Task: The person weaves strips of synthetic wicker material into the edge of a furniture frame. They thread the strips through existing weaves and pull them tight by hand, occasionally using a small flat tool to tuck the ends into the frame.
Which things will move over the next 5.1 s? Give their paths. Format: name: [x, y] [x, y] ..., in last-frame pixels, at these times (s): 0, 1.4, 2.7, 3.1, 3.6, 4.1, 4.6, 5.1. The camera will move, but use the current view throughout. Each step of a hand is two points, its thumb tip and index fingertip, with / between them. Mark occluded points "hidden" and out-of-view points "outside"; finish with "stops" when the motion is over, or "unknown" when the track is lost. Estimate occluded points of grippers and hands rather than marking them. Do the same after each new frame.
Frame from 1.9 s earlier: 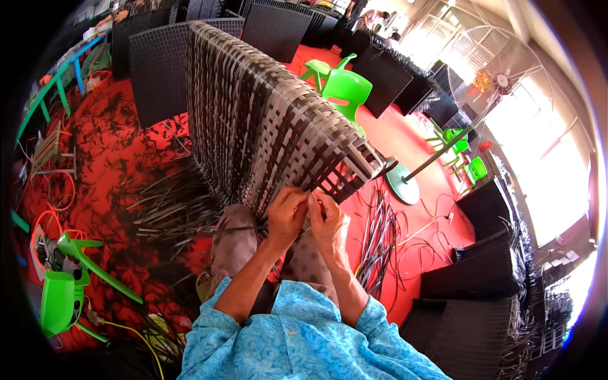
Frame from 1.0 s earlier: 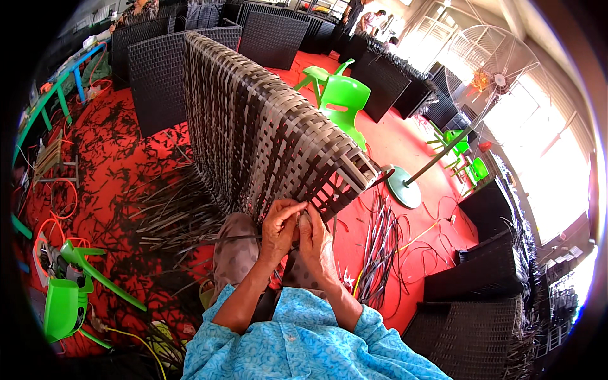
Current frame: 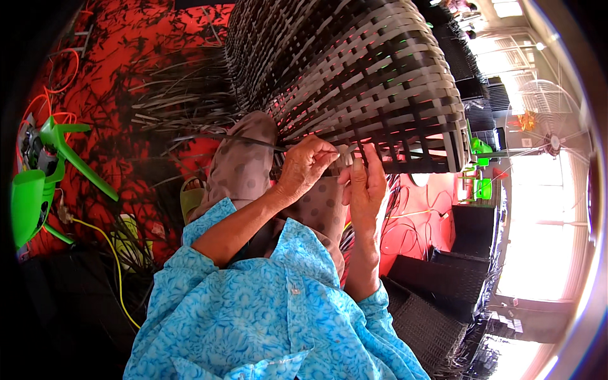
dark wicker strip: [257, 142] [258, 142] [248, 139] [247, 139] [249, 142] [246, 143] [245, 144] [246, 163]
left hand: [335, 153]/[336, 145] [333, 148]/[336, 144] [321, 157]/[321, 150] [327, 158]/[327, 151] [321, 150]/[320, 147] stops
right hand: [357, 159]/[365, 140] [341, 171]/[361, 150] [340, 167]/[348, 147] [342, 168]/[352, 145] [338, 170]/[348, 149] [332, 159]/[334, 146] [326, 175]/[335, 158] [325, 159]/[326, 149]

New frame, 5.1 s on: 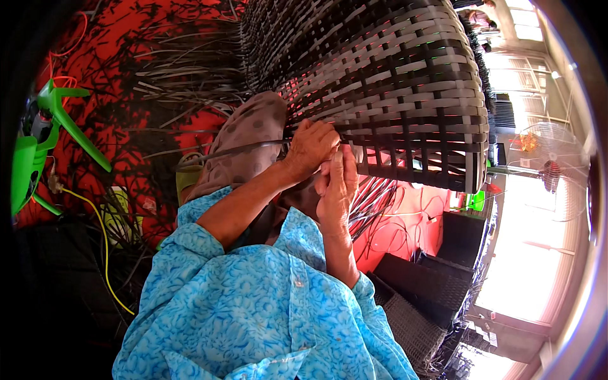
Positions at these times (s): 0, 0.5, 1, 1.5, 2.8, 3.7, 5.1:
woven wicker furniture frame: [361, 81] [361, 81] [361, 81] [361, 81] [361, 81] [361, 81] [369, 55]
dark wicker strip: [255, 145] [248, 152] [249, 153] [253, 156] [204, 172] [208, 176] [227, 143]
left hand: [333, 145]/[332, 139] [318, 135]/[316, 134] [329, 142]/[332, 134] [328, 137]/[327, 133] [310, 140]/[308, 140] [313, 143]/[309, 143] [302, 132]/[299, 133]
right hand: [339, 153]/[340, 142] [351, 146]/[347, 143] [350, 147]/[351, 137] [353, 151]/[350, 139] [348, 151]/[347, 137] [351, 149]/[349, 137] [447, 155]/[485, 137]

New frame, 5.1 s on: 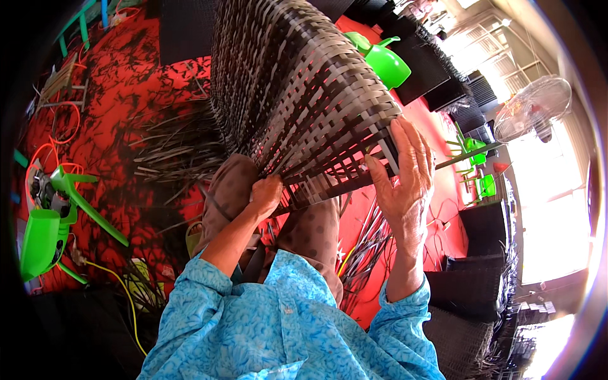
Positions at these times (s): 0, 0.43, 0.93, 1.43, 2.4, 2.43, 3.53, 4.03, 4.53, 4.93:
woven wicker furniture frame: [295, 100] [300, 73] [309, 57] [324, 81] [320, 80] [320, 79] [325, 75] [339, 79] [327, 83] [324, 89]
left hand: [278, 183]/[277, 184] [324, 148]/[315, 121] [369, 165]/[364, 116] [367, 170]/[366, 118] [358, 185]/[355, 132] [359, 184]/[354, 132] [350, 187]/[334, 135] [406, 171]/[352, 111] [380, 175]/[339, 131] [375, 182]/[333, 127]
right hand: [371, 155]/[399, 120] [365, 164]/[395, 118] [364, 197]/[388, 127] [437, 166]/[423, 115] [391, 115]/[349, 110] [391, 115]/[348, 110] [375, 110]/[343, 115] [360, 116]/[330, 120] [343, 111]/[313, 119] [350, 111]/[321, 112]

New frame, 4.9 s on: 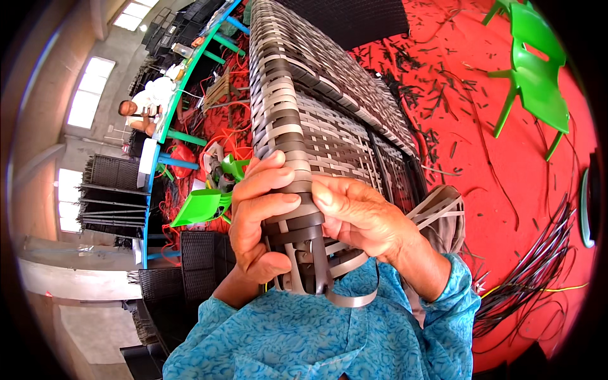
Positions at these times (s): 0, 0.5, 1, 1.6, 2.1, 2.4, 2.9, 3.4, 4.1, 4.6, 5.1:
woven wicker furniture frame: [318, 138] [313, 144] [307, 147] [293, 149] [290, 151] [290, 148] [282, 144] [276, 147] [297, 155] [310, 150] [306, 140]
grey-brown wicker strip: hidden hidden [340, 247] [326, 227] [319, 224] [333, 226] [304, 244] [339, 209] [379, 242] [382, 263] [398, 280]
left hand: [287, 274]/[291, 199] [280, 273]/[290, 210] [282, 241]/[304, 198] [276, 236]/[292, 207] [274, 237]/[288, 211] [274, 240]/[290, 213] [274, 234]/[289, 194] [271, 247]/[283, 234] [238, 251]/[261, 243] [246, 268]/[270, 245] [241, 271]/[274, 245]
right hand: [318, 176]/[283, 182] [314, 183]/[287, 192] [345, 241]/[325, 227] [304, 237]/[291, 226] [318, 235]/[320, 228] [338, 221]/[358, 225] [297, 251]/[342, 242] [391, 203]/[397, 188] [529, 256]/[525, 259] [530, 292]/[530, 289] [533, 340]/[538, 336]

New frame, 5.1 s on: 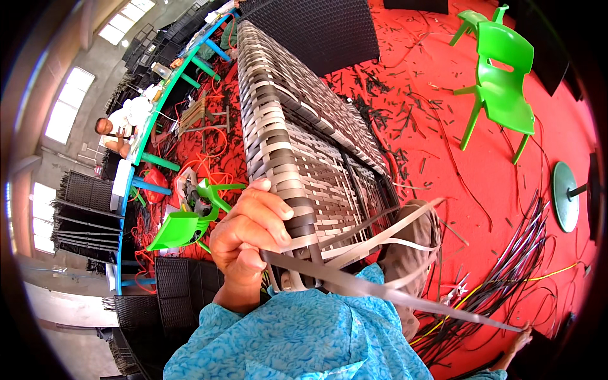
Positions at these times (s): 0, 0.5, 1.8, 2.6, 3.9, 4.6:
woven wicker furniture frame: [304, 150] [302, 146] [289, 155] [277, 149] [303, 150] [303, 150]
grey-brown wicker strip: [380, 291] [362, 271] [337, 199] [288, 213] [312, 245] [309, 242]
left hand: [252, 267]/[276, 246] [250, 268]/[274, 248] [232, 266]/[258, 255] [240, 271]/[265, 254] [286, 312]/[279, 311] [277, 275]/[265, 267]
right hand: [526, 326]/[531, 322] [502, 330]/[501, 324] [495, 177]/[482, 167] [360, 198]/[368, 186] [345, 242]/[360, 240] [333, 232]/[358, 233]

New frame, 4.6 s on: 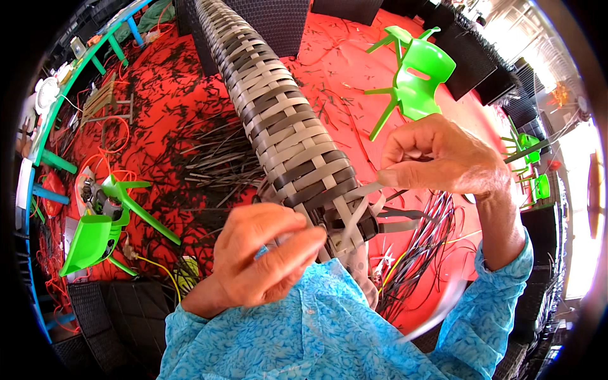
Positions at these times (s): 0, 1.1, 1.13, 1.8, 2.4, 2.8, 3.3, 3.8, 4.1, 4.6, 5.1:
grey-brown wicker strip: [363, 191] [409, 203] [411, 202] [323, 199] [282, 223] [291, 213] [343, 211] [353, 202] [360, 208] [351, 192] [344, 221]
left hand: [314, 245]/[321, 231] [327, 229]/[327, 202] [329, 230]/[332, 206] [260, 208]/[259, 218] [261, 233]/[255, 221] [308, 222]/[326, 211] [321, 211]/[334, 208] [342, 212]/[355, 191] [354, 219]/[364, 207] [322, 200]/[324, 205] [331, 211]/[336, 212]
right hand: [388, 177]/[396, 179] [366, 177]/[373, 184] [367, 177]/[376, 183] [455, 80]/[441, 74] [306, 225]/[302, 206] [313, 214]/[317, 185] [361, 214]/[347, 190] [367, 203]/[370, 192] [369, 199]/[373, 186] [378, 207]/[360, 178] [361, 223]/[361, 210]

